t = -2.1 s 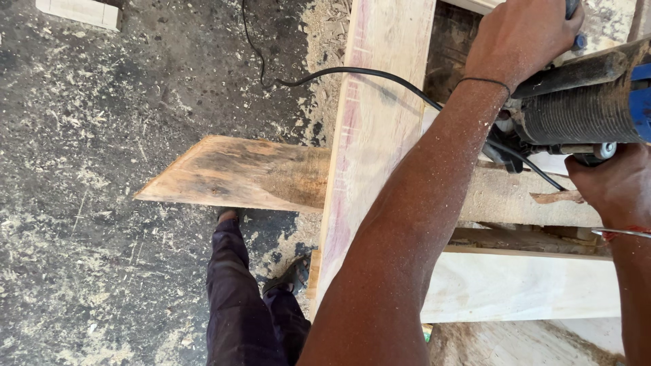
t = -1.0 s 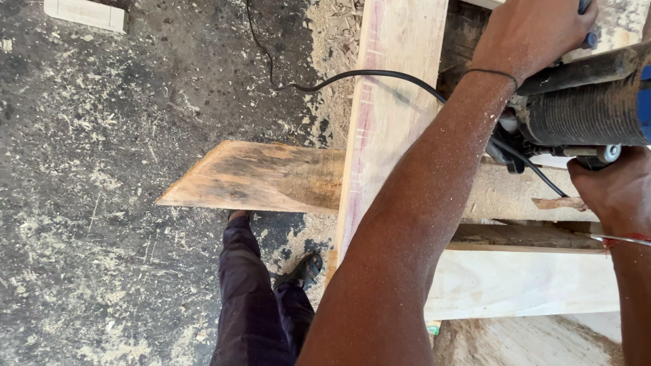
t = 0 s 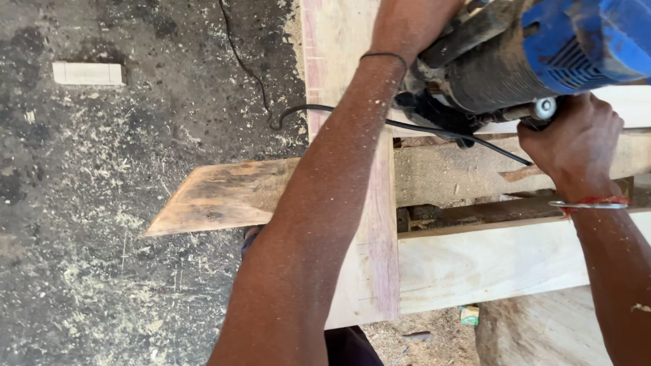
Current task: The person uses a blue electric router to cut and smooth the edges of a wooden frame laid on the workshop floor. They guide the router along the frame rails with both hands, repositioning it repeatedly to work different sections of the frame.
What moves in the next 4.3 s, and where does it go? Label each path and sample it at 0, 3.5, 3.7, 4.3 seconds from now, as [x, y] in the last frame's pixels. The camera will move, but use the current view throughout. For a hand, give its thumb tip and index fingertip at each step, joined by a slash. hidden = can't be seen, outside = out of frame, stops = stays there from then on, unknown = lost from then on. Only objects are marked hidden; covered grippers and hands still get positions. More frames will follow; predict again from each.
blue and black electric router: [509, 69] [475, 60] [476, 58] [477, 41]
right hand: [535, 120]/[557, 108] [495, 138]/[519, 118] [497, 138]/[518, 117] [498, 119]/[518, 102]

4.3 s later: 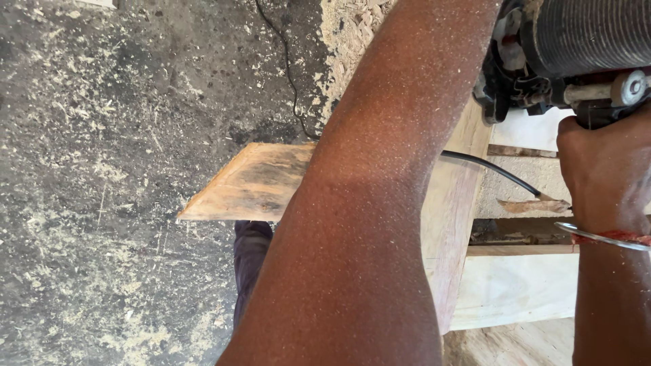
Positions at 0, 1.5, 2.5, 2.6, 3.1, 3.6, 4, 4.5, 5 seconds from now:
blue and black electric router: [580, 43] [604, 3] outside outside [556, 20] [536, 21] [529, 14] [513, 13] [530, 20]
right hand: [577, 134]/[607, 120] [567, 110]/[631, 91] [530, 102]/[590, 86] [527, 105]/[591, 85] [512, 111]/[568, 102] [506, 114]/[546, 113] [513, 107]/[551, 97] [508, 110]/[535, 105] [504, 115]/[547, 109]

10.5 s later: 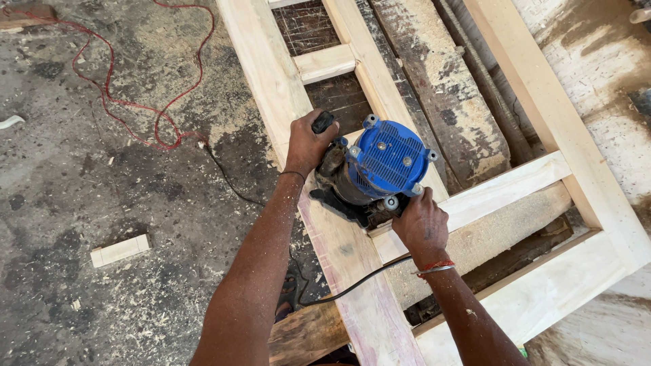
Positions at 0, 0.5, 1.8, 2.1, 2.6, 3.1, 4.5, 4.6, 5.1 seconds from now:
blue and black electric router: [373, 171] [374, 171] [374, 169] [373, 170] [367, 170] [366, 170] [420, 235] stops
left hand: [338, 125]/[331, 126] [337, 125]/[330, 126] [337, 124]/[330, 125] [336, 124]/[330, 122] [334, 124]/[327, 127] [334, 122]/[325, 129] [408, 176]/[385, 179] [394, 162]/[376, 158] [361, 163]/[354, 134]
right hand: [397, 216]/[417, 200] [398, 216]/[417, 199] [398, 215]/[417, 198] [396, 215]/[417, 200] [396, 214]/[416, 195] [396, 213]/[415, 198] [425, 300]/[436, 309] [425, 302]/[436, 309] [424, 304]/[437, 315]

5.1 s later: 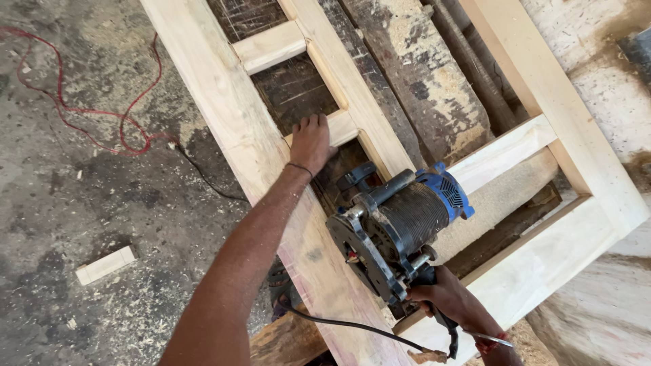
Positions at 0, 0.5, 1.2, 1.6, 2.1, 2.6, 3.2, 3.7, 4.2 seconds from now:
blue and black electric router: [400, 224] [397, 225] [390, 221] [389, 220] [434, 251] [464, 220] [458, 224] [487, 225] [494, 223]
left hand: [333, 149]/[322, 119] [334, 150]/[320, 117] [360, 171]/[350, 167] [369, 172]/[364, 179] [398, 204]/[394, 188] [443, 164]/[431, 161] [441, 173]/[430, 170] unknown
right hand: [410, 293]/[424, 302] [408, 293]/[421, 303] [404, 295]/[410, 302] [404, 290]/[407, 295] [445, 326]/[449, 326] [475, 278]/[494, 271] [463, 274]/[492, 258] [489, 284]/[518, 286] [495, 282]/[526, 284]

